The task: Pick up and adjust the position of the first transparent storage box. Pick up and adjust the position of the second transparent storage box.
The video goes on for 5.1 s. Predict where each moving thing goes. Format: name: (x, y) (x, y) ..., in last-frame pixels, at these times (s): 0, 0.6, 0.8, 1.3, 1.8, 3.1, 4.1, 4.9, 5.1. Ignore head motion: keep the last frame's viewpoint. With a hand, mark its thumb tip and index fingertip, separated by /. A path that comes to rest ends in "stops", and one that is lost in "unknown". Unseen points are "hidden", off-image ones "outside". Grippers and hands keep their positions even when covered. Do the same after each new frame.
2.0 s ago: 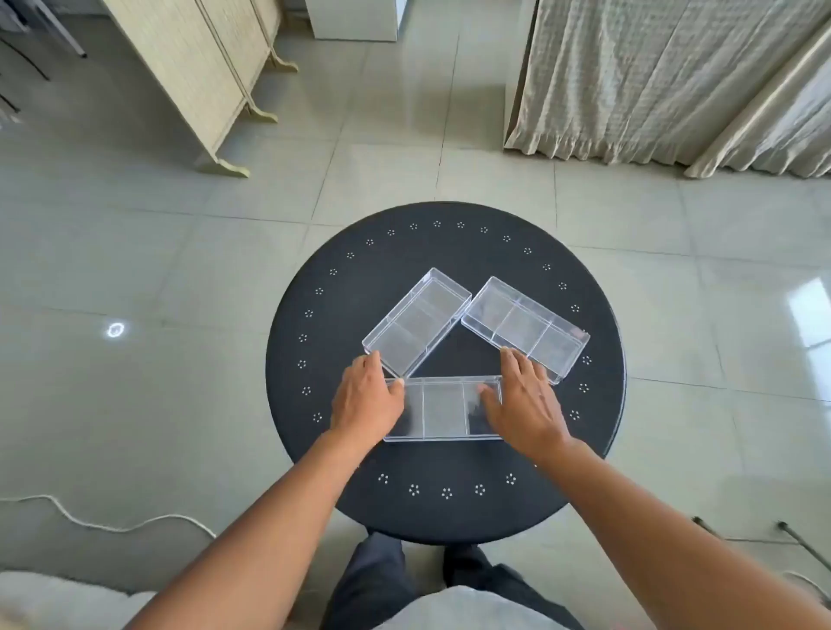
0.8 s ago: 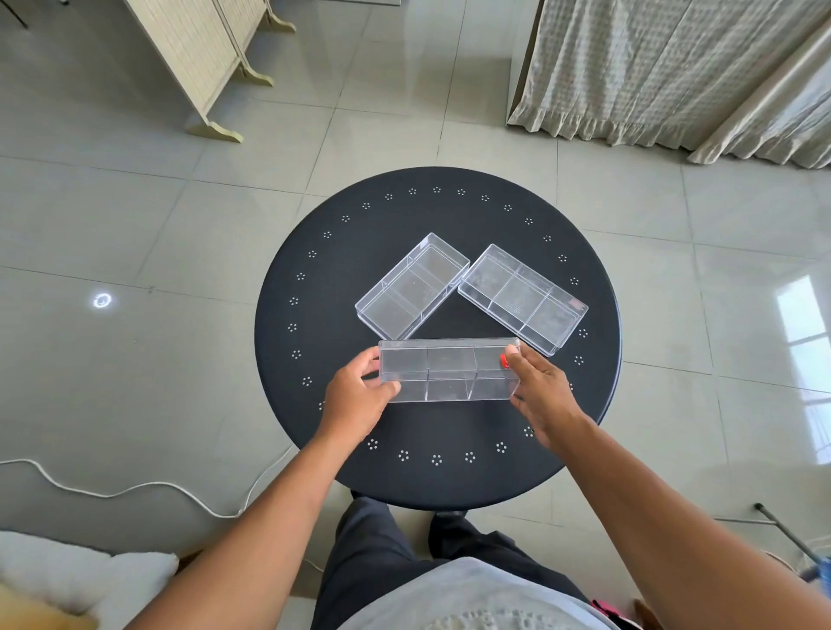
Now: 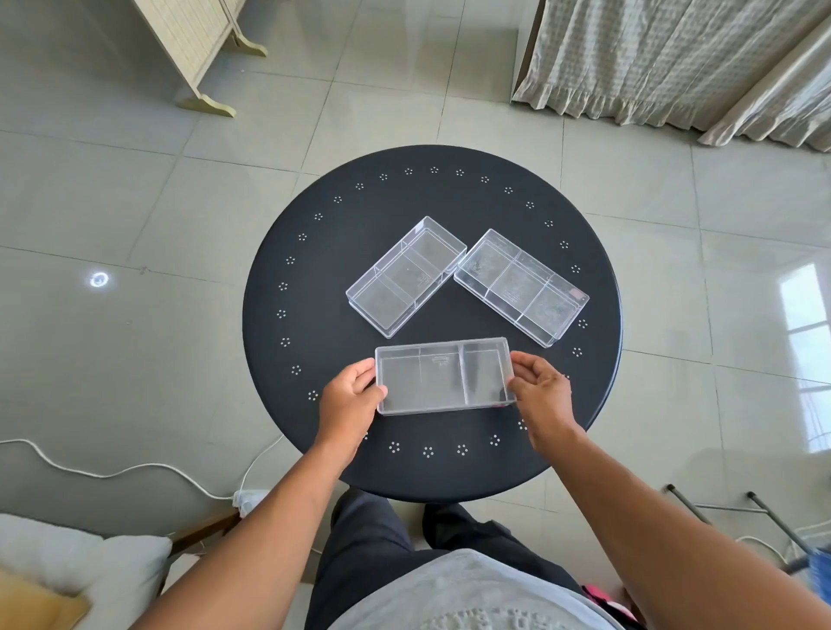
transparent three-compartment storage box: (521, 287) (521, 287) (521, 287) (523, 282) (539, 265) (525, 298) stops
transparent three-compartment storage box: (406, 277) (406, 277) (406, 277) (406, 277) (406, 277) (406, 277) (397, 264) (381, 239) (383, 255)
left hand: (381, 395)/(378, 365) (450, 311)/(456, 307) (472, 295)/(468, 301) (486, 245)/(474, 267) (490, 190)/(493, 233) (464, 280)/(468, 253) (349, 269)/(343, 277) (326, 198)/(319, 217) (328, 221)/(318, 229)
right hand: (514, 392)/(505, 364) (573, 318)/(580, 327) (575, 305)/(577, 319) (564, 301)/(567, 306) (582, 313)/(597, 280) (586, 313)/(593, 298) (435, 240)/(447, 241) (426, 266)/(428, 230) (427, 282)/(435, 251)

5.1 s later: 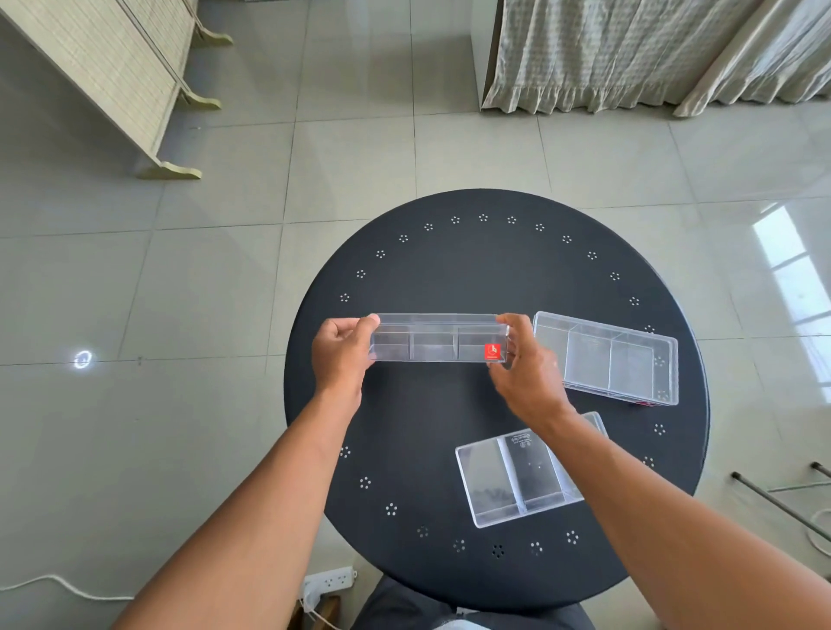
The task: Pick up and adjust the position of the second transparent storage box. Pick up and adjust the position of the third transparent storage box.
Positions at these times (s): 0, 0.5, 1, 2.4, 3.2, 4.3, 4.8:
transparent three-compartment storage box: (605, 360) (605, 360) (605, 360) (605, 360) (606, 357) (404, 322) (400, 322)
transparent three-compartment storage box: (438, 338) (439, 349) (433, 347) (405, 263) stops
left hand: (374, 317)/(364, 328) (373, 370)/(368, 342) (372, 366)/(388, 350) (378, 283)/(380, 279) (535, 362)/(542, 358) (341, 328)/(343, 321) (339, 328)/(341, 322)
right hand: (496, 361)/(498, 325) (495, 382)/(503, 342) (498, 364)/(489, 363) (512, 267)/(517, 259) (678, 359)/(665, 365) (468, 313)/(462, 323) (462, 311)/(458, 322)

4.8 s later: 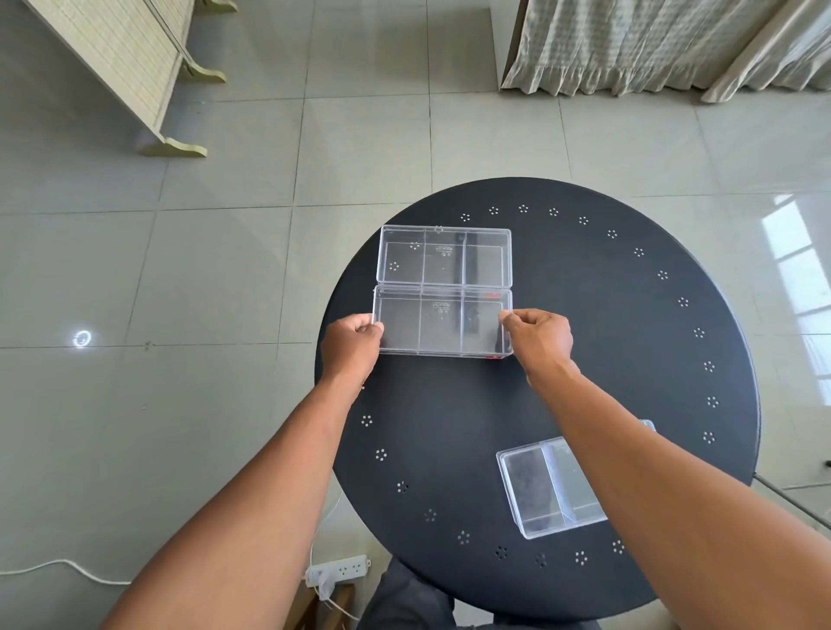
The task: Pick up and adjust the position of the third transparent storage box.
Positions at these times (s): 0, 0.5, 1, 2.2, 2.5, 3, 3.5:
transparent three-compartment storage box: (579, 479) (579, 479) (584, 474) (436, 390) (439, 385) stops
left hand: (377, 326)/(376, 319) (377, 361)/(390, 362) (526, 489)/(512, 503) (367, 385)/(375, 384) (372, 373)/(362, 352) (370, 367)/(380, 358) (377, 368)/(388, 364)
right hand: (508, 311)/(504, 323) (592, 330)/(586, 335) (657, 437)/(651, 455) (507, 375)/(508, 389) (507, 366)/(503, 374) (512, 370)/(499, 367) (513, 371)/(498, 367)

